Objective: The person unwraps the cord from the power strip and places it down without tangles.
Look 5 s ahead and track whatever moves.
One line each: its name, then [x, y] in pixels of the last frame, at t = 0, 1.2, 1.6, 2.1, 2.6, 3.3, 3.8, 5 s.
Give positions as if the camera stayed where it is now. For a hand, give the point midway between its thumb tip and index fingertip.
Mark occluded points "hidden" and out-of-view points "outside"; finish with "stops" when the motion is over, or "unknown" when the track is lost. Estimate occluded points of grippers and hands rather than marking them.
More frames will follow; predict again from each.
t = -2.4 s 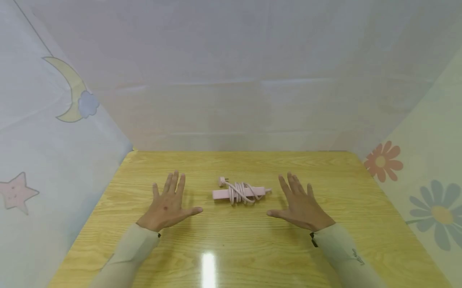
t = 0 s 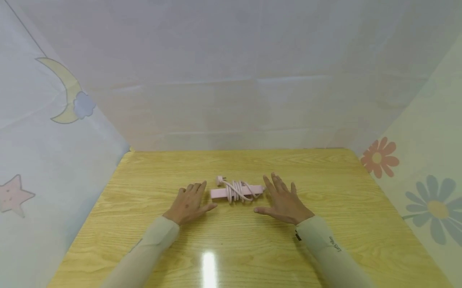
left hand: [215, 194] [221, 192] [222, 190] [225, 195] [225, 200] [226, 196] [223, 194] [226, 196]

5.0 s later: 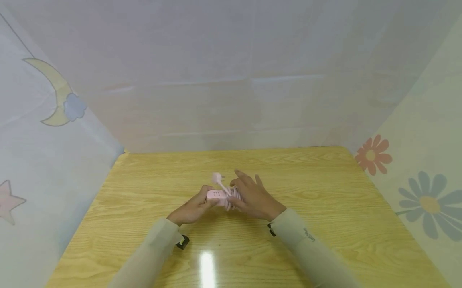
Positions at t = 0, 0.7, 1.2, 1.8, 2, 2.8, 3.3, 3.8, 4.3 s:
pink power strip with cord: [232, 198] [231, 199] [230, 198] [231, 196] [231, 194] [230, 186] [230, 184] stops
left hand: [223, 197] [225, 199] [224, 197] [221, 195] [220, 194] [217, 187] stops
right hand: [234, 194] [231, 195] [233, 191] [237, 194] [238, 196] [240, 211] [240, 220] [239, 227] [242, 229]

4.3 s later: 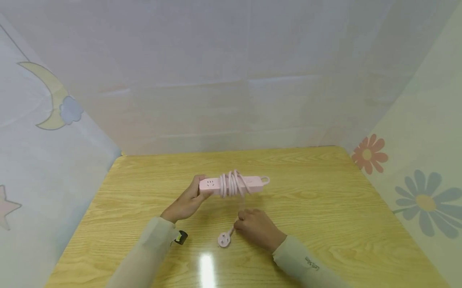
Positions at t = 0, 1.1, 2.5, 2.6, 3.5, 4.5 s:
left hand: [216, 185] [215, 184] [217, 188] [218, 189] [219, 207] [231, 225]
right hand: [241, 230] [259, 181] [256, 189] stops

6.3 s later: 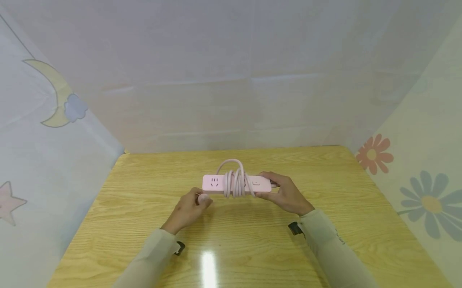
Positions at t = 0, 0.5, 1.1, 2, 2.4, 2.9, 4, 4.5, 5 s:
left hand: [213, 199] [209, 197] [207, 194] [205, 193] [204, 193] [203, 194] [203, 200] [203, 203] [205, 210]

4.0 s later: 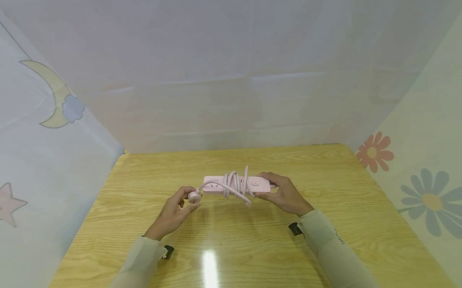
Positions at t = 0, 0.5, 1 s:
left hand: [202, 200] [203, 203] [205, 210]

